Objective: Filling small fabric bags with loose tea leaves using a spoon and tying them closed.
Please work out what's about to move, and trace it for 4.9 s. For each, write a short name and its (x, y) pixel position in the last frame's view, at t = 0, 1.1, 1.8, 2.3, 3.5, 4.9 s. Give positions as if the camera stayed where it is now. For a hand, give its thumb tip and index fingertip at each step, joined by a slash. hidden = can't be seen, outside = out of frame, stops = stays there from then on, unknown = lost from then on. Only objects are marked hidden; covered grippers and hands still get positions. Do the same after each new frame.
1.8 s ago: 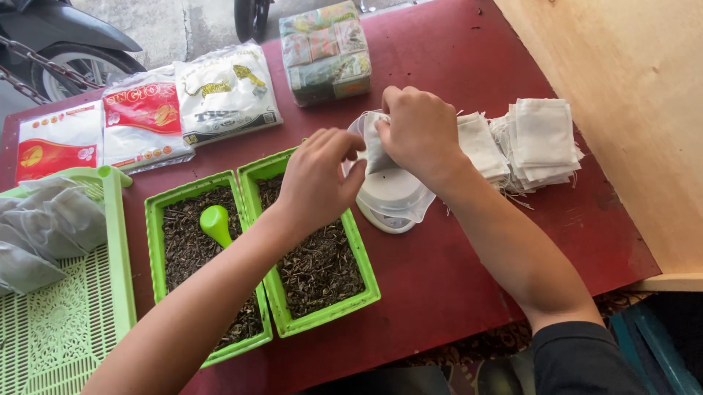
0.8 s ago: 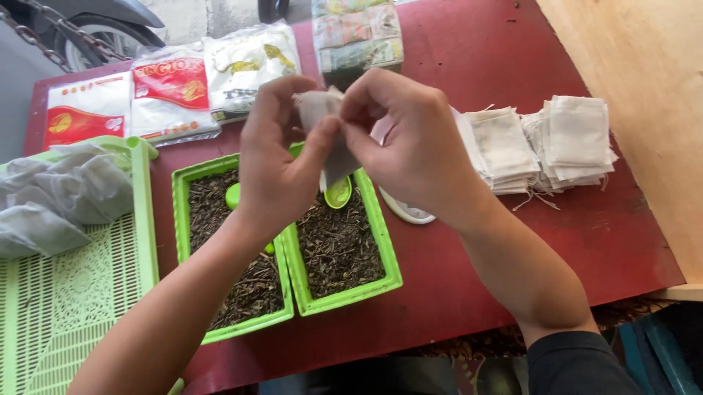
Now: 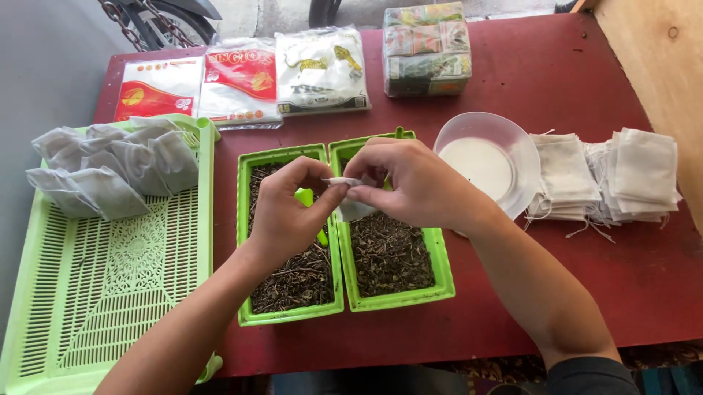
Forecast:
filled white fabric tea bag: (351, 201) (384, 199) (291, 184) (156, 188) (164, 179) (144, 179)
left hand: (347, 185)/(334, 181) (337, 182)/(329, 201) (266, 166)/(273, 162) (119, 185)/(124, 179) (165, 202)/(162, 205) (168, 200)/(163, 203)
right hand: (352, 195)/(349, 183) (372, 182)/(378, 187) (292, 166)/(290, 157) (131, 174)/(122, 164) (167, 201)/(170, 189) (184, 203)/(180, 191)

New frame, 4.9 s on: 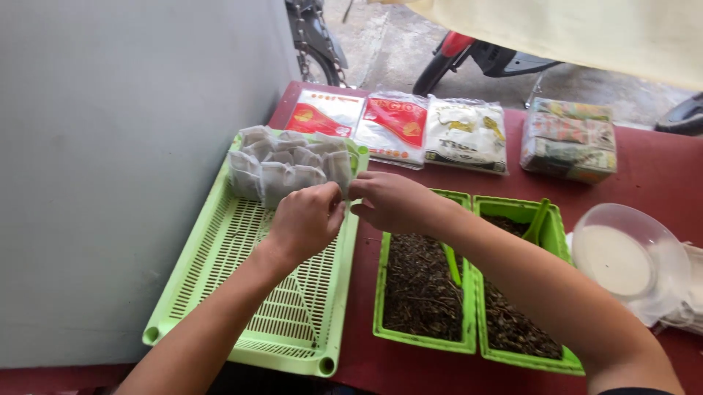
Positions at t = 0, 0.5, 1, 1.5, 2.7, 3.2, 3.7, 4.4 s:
white fabric drawstring bag: outside outside outside outside outside (542, 239) (515, 247) (503, 257)
left hand: (341, 204)/(333, 205) (498, 233)/(488, 232) (639, 253)/(637, 244) (696, 309)/outside outside (533, 232)/(536, 240) (508, 232)/(501, 235) (504, 236)/(508, 237)
right hand: (354, 211)/(352, 200) (503, 249)/(501, 242) (652, 263)/(646, 245) outside outside (572, 228)/(574, 224) (530, 228)/(529, 219) (525, 239)/(526, 238)

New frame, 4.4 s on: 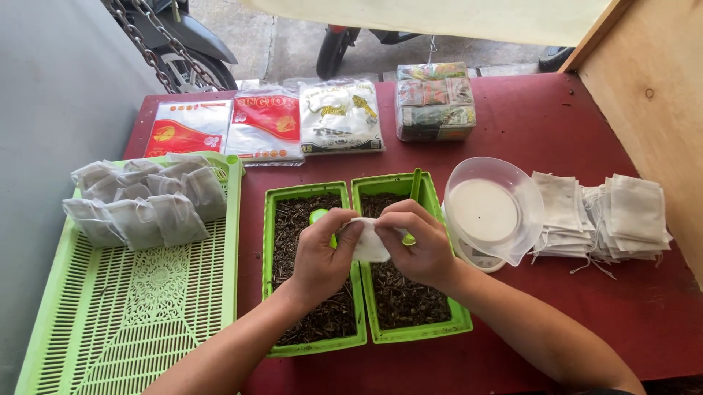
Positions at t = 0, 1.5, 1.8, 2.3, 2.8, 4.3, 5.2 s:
white fabric drawstring bag: (369, 240) (383, 248) (381, 251) (373, 239) (374, 244) (372, 251) (373, 239)
left hand: (358, 222)/(365, 222) (373, 240)/(373, 240) (378, 245)/(372, 249) (363, 229)/(368, 241) (366, 230)/(370, 241) (377, 236)/(369, 240) (373, 244)/(367, 234)
right hand: (378, 220)/(375, 220) (371, 233)/(369, 223) (381, 202)/(374, 195) (377, 222)/(377, 210) (374, 228)/(374, 222) (380, 240)/(382, 241) (386, 230)/(385, 226)

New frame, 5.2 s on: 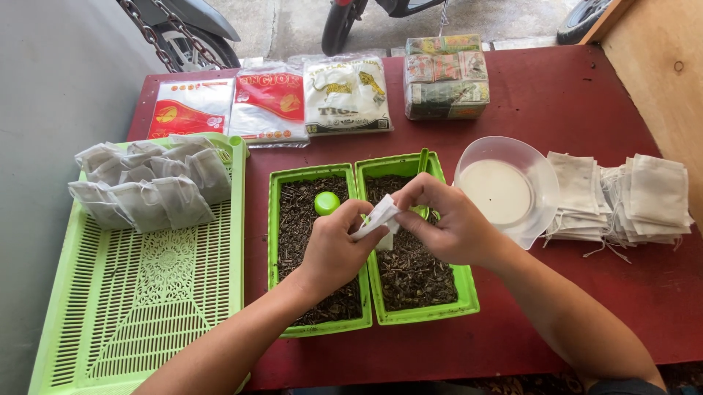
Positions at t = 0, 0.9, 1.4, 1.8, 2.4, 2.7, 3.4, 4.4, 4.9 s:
white fabric drawstring bag: (380, 223) (379, 218) (361, 219) (364, 221) (364, 225) (364, 228) (367, 230) (366, 229) (361, 221)
green plastic spoon: (420, 192) (420, 192) (420, 192) (420, 192) (420, 192) (420, 192) (420, 192) (415, 201) (405, 217)
left hand: (380, 228)/(374, 217) (382, 221)/(377, 211) (387, 226)/(351, 175) (386, 229)/(356, 185) (386, 239)/(369, 194) (380, 240)/(368, 215) (388, 242)/(376, 215) (375, 233)/(372, 222) (375, 227)/(370, 219)
right hand: (394, 214)/(393, 210) (390, 217)/(400, 221) (381, 219)/(371, 235) (376, 230)/(381, 229) (373, 259)/(366, 243) (377, 249)/(378, 245) (368, 259)/(371, 219) (425, 178)/(426, 180) (425, 214)/(431, 213)

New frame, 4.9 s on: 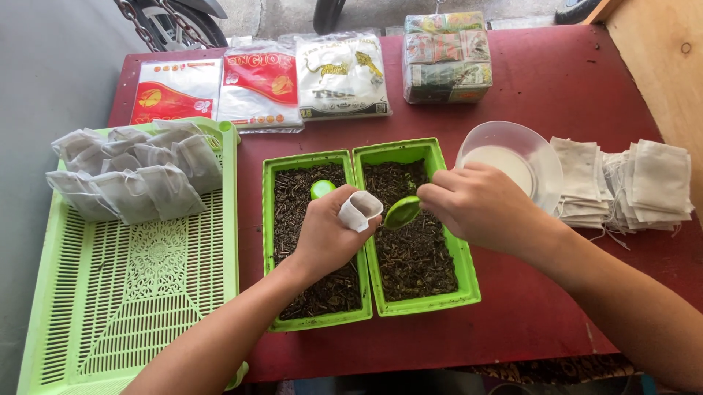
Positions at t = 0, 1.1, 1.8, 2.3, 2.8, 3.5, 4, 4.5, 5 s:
green plastic spoon: (409, 208) (406, 234) (417, 178) (398, 162) (406, 167) (400, 176) (401, 194) (391, 191) (393, 196)
right hand: (425, 203)/(432, 202) (411, 217)/(408, 216) (425, 165)/(428, 163) (406, 171)/(401, 162) (417, 189)/(405, 172) (411, 181)/(402, 171) (405, 189)/(401, 195) (383, 186)/(396, 195) (389, 189)/(405, 199)

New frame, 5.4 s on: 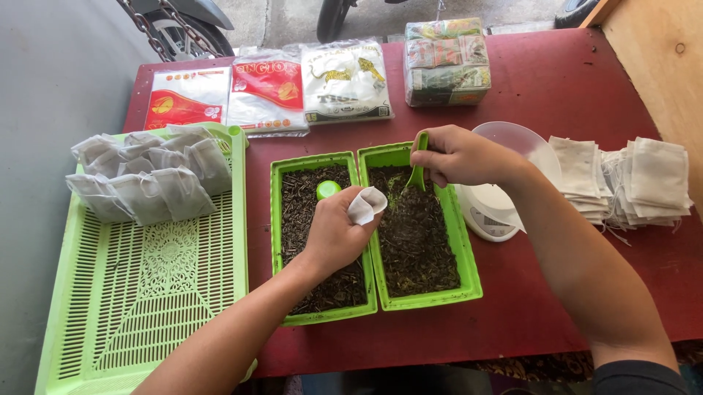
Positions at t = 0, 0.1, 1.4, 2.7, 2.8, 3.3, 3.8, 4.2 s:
left hand: (376, 205)/(380, 204) (375, 204)/(380, 204) (377, 209)/(379, 201) (378, 211)/(373, 204) (379, 207)/(373, 199) (385, 210)/(379, 204) (386, 218)/(381, 205) (382, 216)/(382, 200)
right hand: (411, 161)/(423, 176) (414, 155)/(425, 170) (428, 149)/(435, 159) (431, 145)/(432, 155) (438, 131)/(438, 141) (441, 135)/(436, 143) (427, 149)/(420, 159) (420, 162)/(413, 176)

